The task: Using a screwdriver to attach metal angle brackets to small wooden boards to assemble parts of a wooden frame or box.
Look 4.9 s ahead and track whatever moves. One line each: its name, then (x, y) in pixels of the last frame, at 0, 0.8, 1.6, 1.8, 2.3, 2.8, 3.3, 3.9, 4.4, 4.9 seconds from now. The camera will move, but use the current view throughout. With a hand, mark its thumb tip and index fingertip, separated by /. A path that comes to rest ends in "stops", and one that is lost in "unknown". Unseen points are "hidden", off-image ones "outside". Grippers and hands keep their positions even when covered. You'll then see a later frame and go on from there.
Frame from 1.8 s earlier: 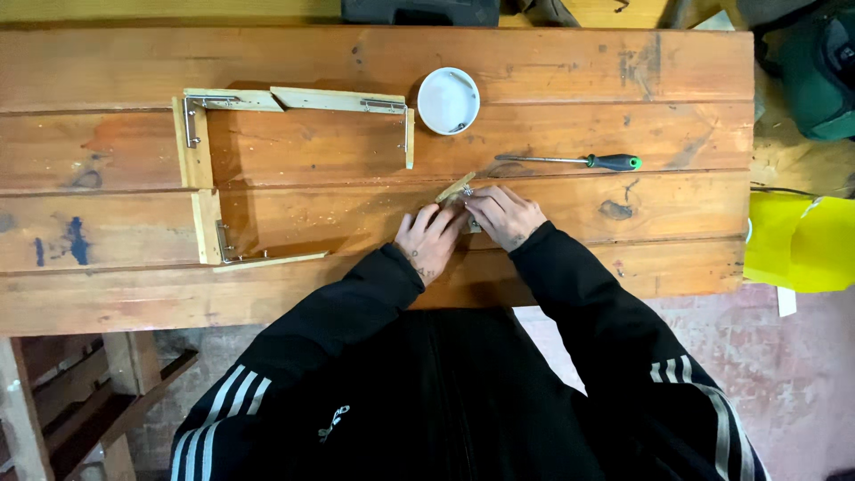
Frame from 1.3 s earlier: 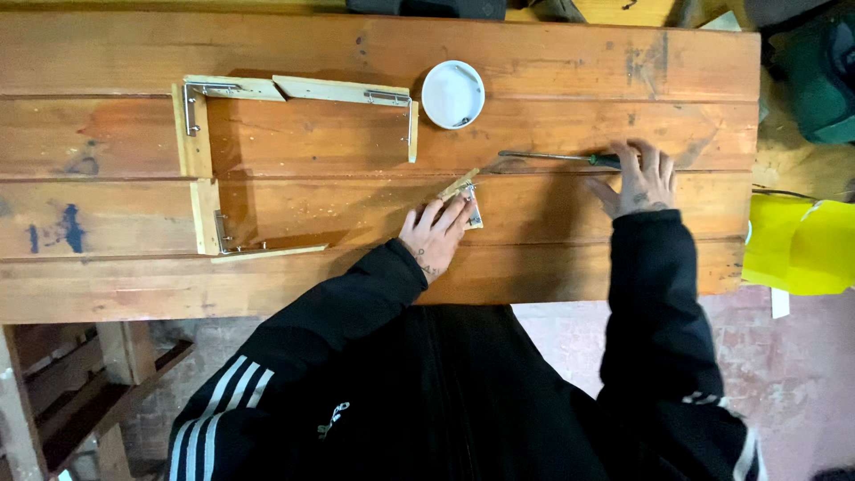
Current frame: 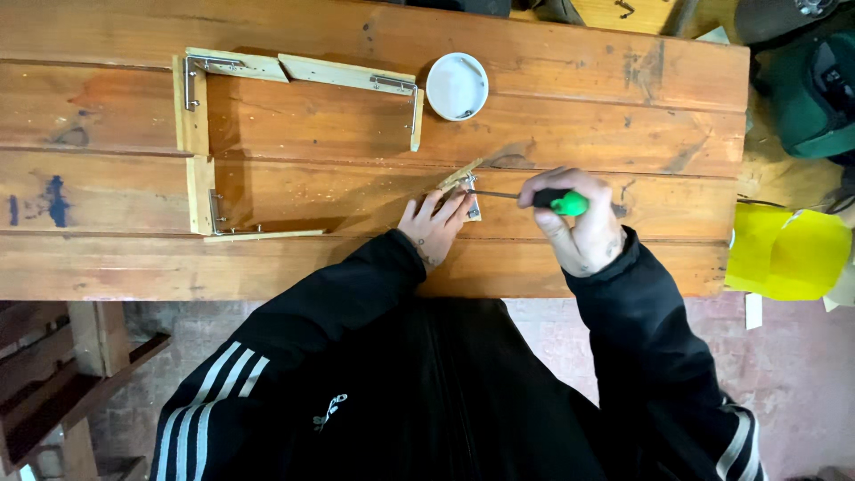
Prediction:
green and black screwdriver: (529, 198) (498, 220) (500, 230) (503, 246) (507, 225) (512, 229) (502, 190) (490, 180) stops
left hand: (460, 216)/(473, 196) (457, 218)/(472, 197) (458, 218)/(470, 200) (461, 220)/(472, 197) (466, 218)/(471, 199) (478, 225)/(473, 190) stops
right hand: (536, 207)/(547, 180) (495, 230)/(505, 204) (512, 233)/(505, 220) (506, 251)/(519, 239) (510, 220)/(516, 214) (533, 234)/(523, 228) (507, 192)/(514, 174) (503, 192)/(515, 148) (506, 193)/(522, 159) (512, 178)/(515, 156)

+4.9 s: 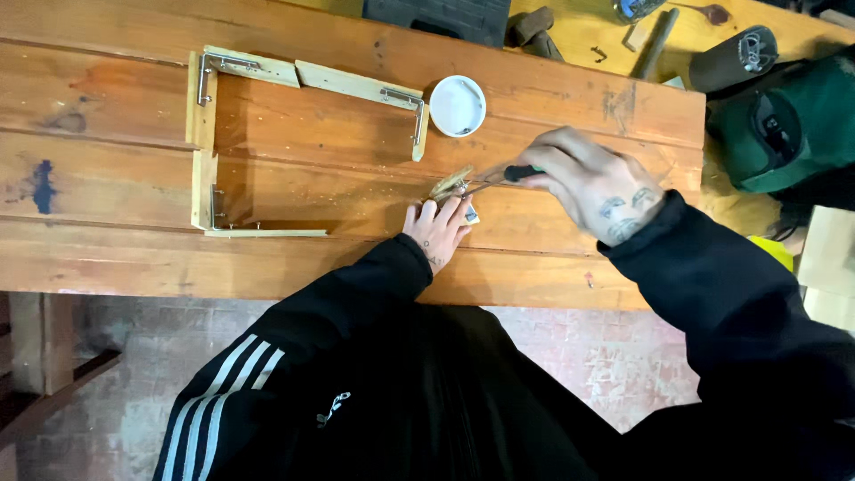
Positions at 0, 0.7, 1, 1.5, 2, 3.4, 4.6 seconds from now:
green and black screwdriver: (510, 174) (520, 169) (522, 171) (523, 167) (528, 167) (512, 169) (594, 207)
left hand: (470, 226)/(469, 195) (471, 225)/(471, 194) (470, 227)/(470, 195) (472, 226)/(472, 194) (470, 227)/(471, 195) (468, 228)/(467, 195) (454, 248)/(467, 219)
right hand: (521, 177)/(524, 157) (551, 167)/(544, 152) (538, 171)/(551, 142) (551, 165)/(533, 147) (540, 166)/(580, 141) (507, 157)/(570, 161) (649, 209)/(636, 197)

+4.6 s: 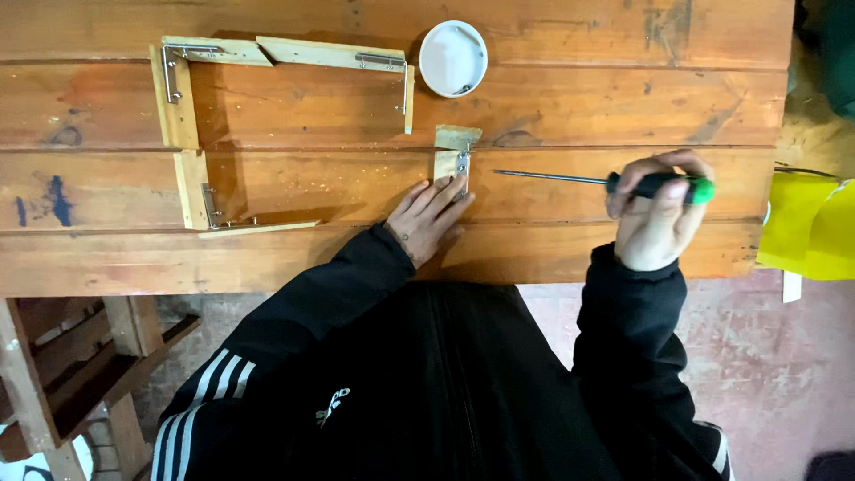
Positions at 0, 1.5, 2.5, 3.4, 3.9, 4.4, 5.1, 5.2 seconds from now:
green and black screwdriver: (609, 182) (493, 208) (559, 174) (529, 180) (488, 187) (489, 191) (493, 196) (508, 206)
right hand: (678, 185)/(666, 165) (491, 221)/(507, 205) (602, 177)/(630, 161) (560, 177)/(579, 170) (527, 202)/(499, 194) (482, 213)/(513, 185) (499, 207)/(521, 186) (519, 204)/(562, 200)

